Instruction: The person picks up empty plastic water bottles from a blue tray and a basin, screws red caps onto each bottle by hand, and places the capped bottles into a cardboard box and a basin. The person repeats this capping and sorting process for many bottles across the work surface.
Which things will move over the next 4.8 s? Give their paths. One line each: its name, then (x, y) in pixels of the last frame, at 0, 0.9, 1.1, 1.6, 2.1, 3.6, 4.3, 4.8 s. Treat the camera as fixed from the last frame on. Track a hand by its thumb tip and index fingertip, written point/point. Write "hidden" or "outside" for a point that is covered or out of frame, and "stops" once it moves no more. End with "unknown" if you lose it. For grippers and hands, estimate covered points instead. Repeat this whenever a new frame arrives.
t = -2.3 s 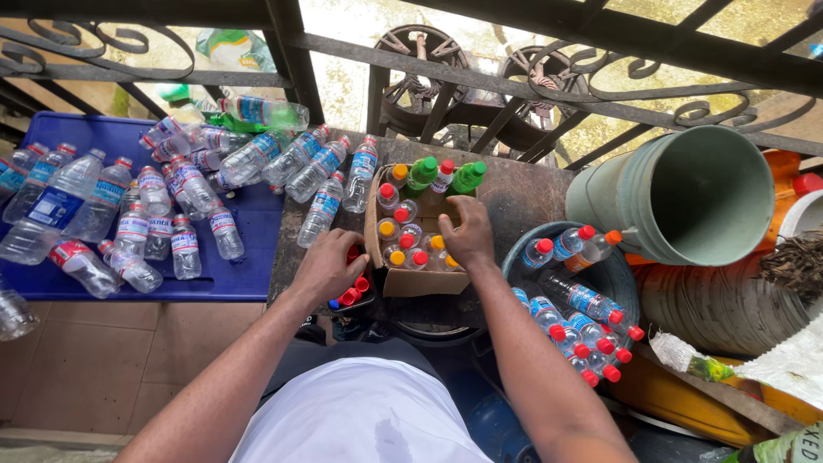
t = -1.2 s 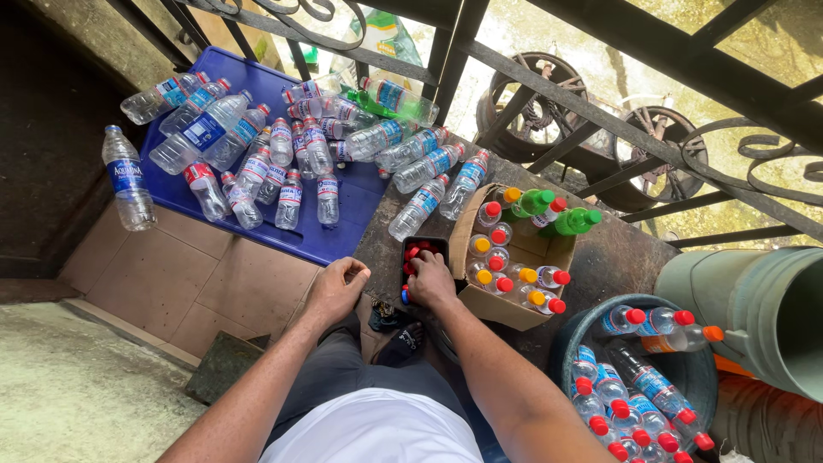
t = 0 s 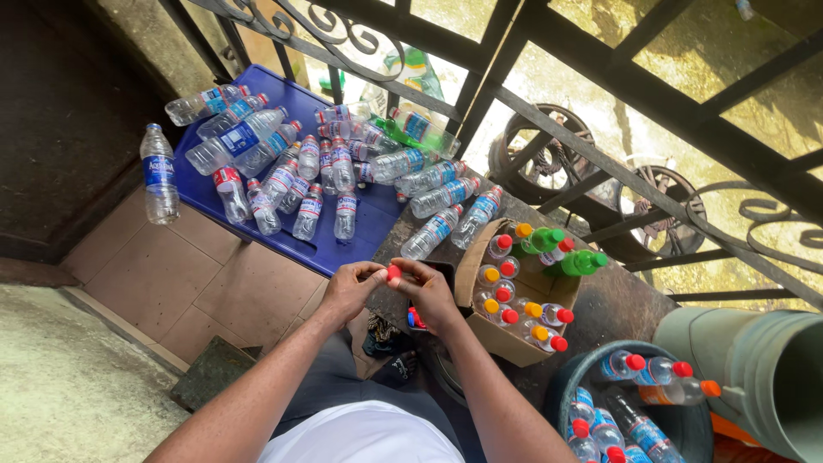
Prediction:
small clear bottle with white and red label: (342, 166) (342, 166) (342, 166) (344, 161) (352, 166) (407, 240) stops
red bottle cap: (393, 273) (374, 209) (374, 196) (371, 191) (384, 205) (432, 247) stops
left hand: (385, 273)/(386, 272) (357, 177)/(350, 163) (358, 179)/(354, 168) (361, 178)/(354, 166) (364, 179)/(362, 169) (387, 242)/(409, 213) stops
right hand: (392, 282)/(392, 262) (369, 217)/(376, 212) (370, 202)/(377, 198) (367, 197)/(374, 193) (380, 214)/(385, 209) (429, 266)/(441, 241) (449, 250)/(448, 279) (429, 266)/(444, 258)

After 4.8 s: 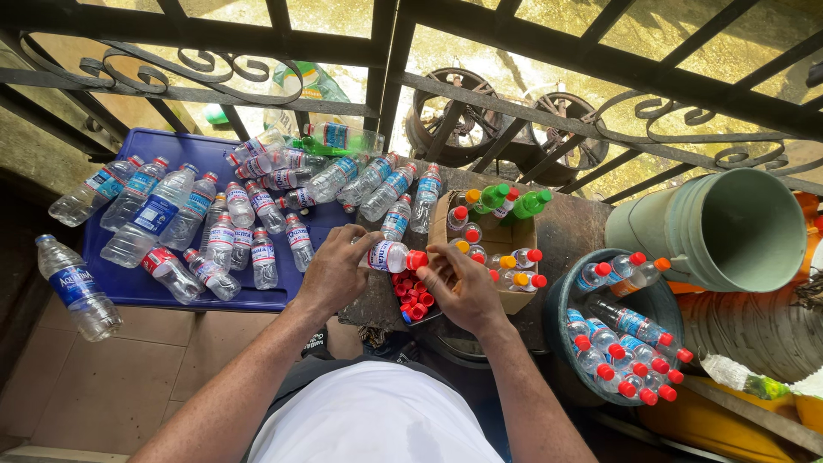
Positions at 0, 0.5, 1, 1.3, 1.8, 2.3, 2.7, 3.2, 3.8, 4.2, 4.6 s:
small clear bottle with white and red label: (386, 256) (392, 267) (423, 278) (438, 289) (489, 285) (549, 244) (521, 248) (517, 249) (518, 243) stops
red bottle cap: (418, 261) (422, 276) (455, 290) (477, 297) (520, 290) (581, 250) (537, 243) stops
left hand: (363, 264)/(379, 235) (369, 274)/(391, 244) (401, 280)/(428, 256) (426, 298)/(449, 270) (477, 293)/(503, 261) (496, 264)/(503, 249) (503, 267)/(502, 251) (480, 266)/(475, 254) (420, 250)/(408, 250) (384, 273)/(377, 272) (359, 297)/(353, 295)
right hand: (421, 273)/(428, 258) (425, 272)/(439, 289) (453, 289)/(467, 306) (474, 304)/(489, 310) (529, 284)/(519, 306) (580, 249)/(586, 244) (536, 243)/(544, 243) (534, 232)/(550, 233) (451, 257)/(448, 253) (397, 288)/(391, 283) (391, 287)/(387, 283)

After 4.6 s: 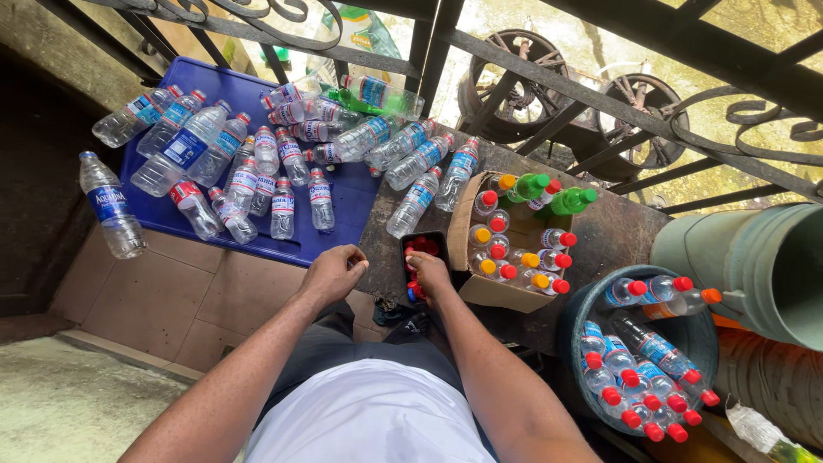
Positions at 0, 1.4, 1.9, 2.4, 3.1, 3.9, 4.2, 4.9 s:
small clear bottle with white and red label: (283, 210) (283, 204) (285, 204) (299, 217) (358, 221) (398, 225) stops
red bottle cap: hidden (319, 216) (322, 214) (331, 219) (396, 208) (427, 233) stops
left hand: (365, 264)/(360, 260) (286, 226)/(279, 212) (297, 228)/(291, 216) (300, 244)/(286, 232) (344, 252)/(353, 219) (371, 242)/(393, 201) (370, 237)/(394, 199) (373, 230)/(398, 196)
right hand: (407, 258)/(404, 253) (313, 224)/(319, 211) (316, 222)/(324, 211) (323, 228)/(332, 216) (396, 222)/(400, 200) (422, 249)/(429, 226) (421, 248)/(430, 224) (445, 224)/(446, 217)

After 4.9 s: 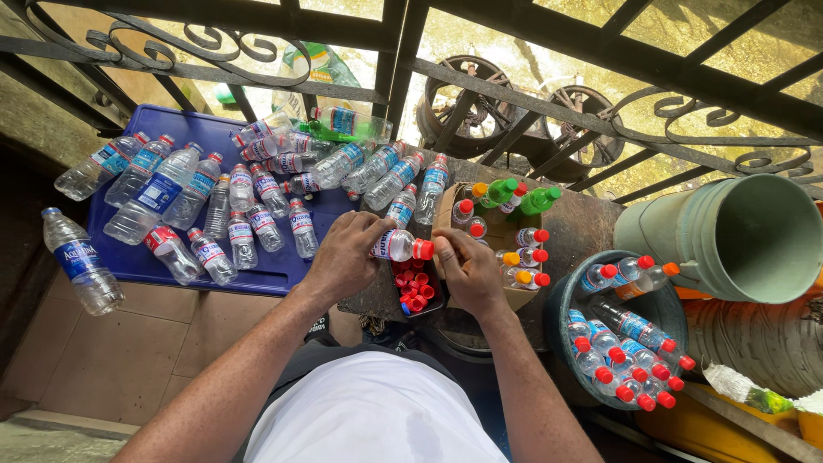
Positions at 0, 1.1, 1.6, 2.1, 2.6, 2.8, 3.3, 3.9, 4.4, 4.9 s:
small clear bottle with white and red label: (392, 246) (402, 245) (416, 252) (461, 266) (505, 274) (522, 262) (526, 250) (518, 251) (515, 252) (515, 240)
red bottle cap: (426, 250) (430, 250) (439, 256) (485, 270) (513, 259) (523, 256) (544, 248) (531, 246) (525, 249) (527, 233)
left hand: (371, 256)/(391, 222) (379, 254)/(405, 222) (397, 265)/(419, 229) (449, 273)/(470, 246) (491, 275)/(515, 251) (513, 278)/(529, 237) (495, 266)/(492, 249) (487, 268)/(478, 253) (466, 267)/(458, 252) (442, 261)/(433, 248)
right hand: (440, 242)/(438, 236) (438, 238)/(441, 265) (448, 246)/(446, 267) (499, 261)/(487, 276) (541, 269)/(526, 288) (560, 259)/(548, 275) (538, 249)/(545, 243) (525, 260)/(535, 237) (525, 254)/(529, 243) (520, 234)/(527, 223)

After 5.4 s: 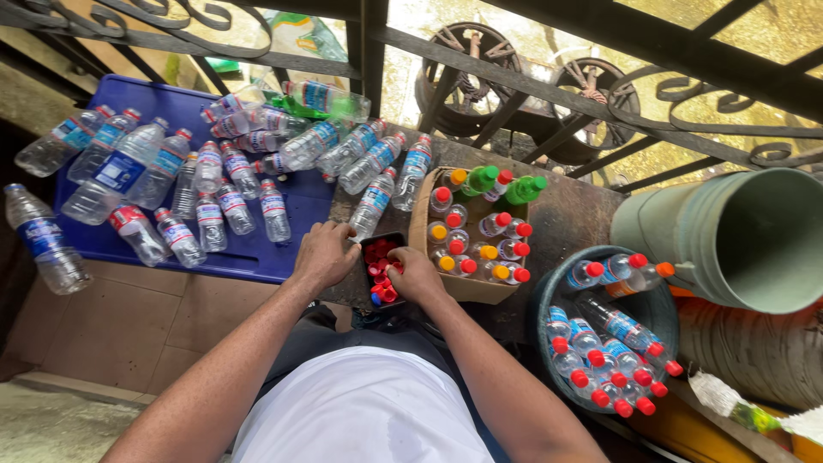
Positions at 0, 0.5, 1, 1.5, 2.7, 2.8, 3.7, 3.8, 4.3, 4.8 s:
clear bottle with light blue label: (372, 205) (372, 205) (372, 205) (372, 205) (377, 195) (373, 195) (322, 234) (318, 234) (316, 230) (310, 236)
red bottle cap: hidden hidden hidden (389, 242) (402, 238) (404, 237) (379, 217) (374, 222) (374, 215) (345, 236)
left hand: (358, 248)/(350, 236) (347, 263)/(343, 249) (335, 271)/(331, 259) (333, 270)/(328, 258) (377, 217)/(357, 199) (373, 218)/(352, 198) (325, 265)/(324, 222) (325, 261)/(323, 210) (320, 256)/(318, 208) (312, 258)/(315, 213)
right hand: (390, 269)/(391, 256) (377, 269)/(388, 258) (370, 262)/(379, 241) (384, 245)/(394, 242) (399, 240)/(403, 238) (400, 238)/(403, 236) (377, 226)/(376, 210) (373, 231)/(373, 214) (371, 230)/(376, 209) (349, 249)/(340, 226)

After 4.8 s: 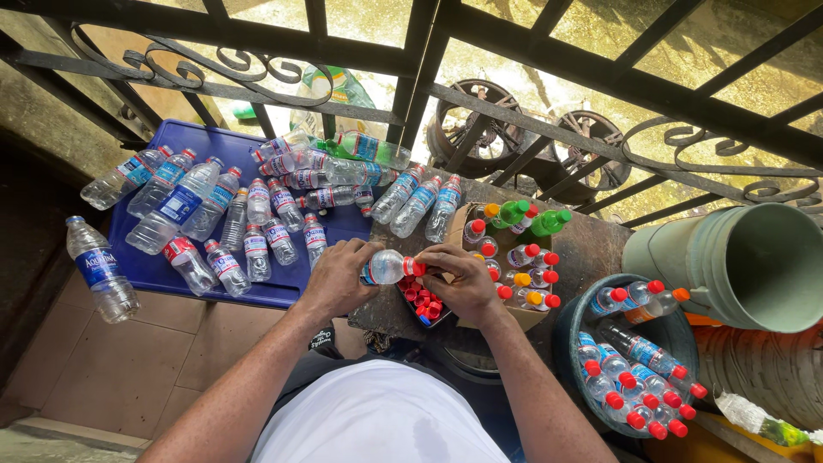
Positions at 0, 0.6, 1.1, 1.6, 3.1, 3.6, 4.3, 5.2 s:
clear bottle with light blue label: (378, 269) (396, 275) (475, 291) (573, 351) (669, 409) (648, 408) (672, 392) (660, 342)
red bottle cap: (418, 268) (433, 278) (517, 308) (600, 386) (726, 437) (702, 436) (683, 405) (658, 332)
red-capped bottle with blue label: (644, 351) (644, 351) (644, 351) (644, 351) (644, 351) (644, 351) (644, 351) (662, 357)
left hand: (378, 289)/(381, 248) (393, 296)/(399, 254) (461, 305)/(484, 269) (550, 360)/(591, 339) (649, 426)/(673, 394) (627, 424)/(651, 397) (650, 409)/(691, 381) (656, 355)/(660, 326)
right hand: (420, 280)/(414, 258) (434, 281)/(439, 262) (515, 317)/(519, 314) (605, 375)/(593, 391) (730, 429)/(726, 441) (707, 426)/(695, 437) (700, 405)/(685, 423) (677, 372)/(681, 364)

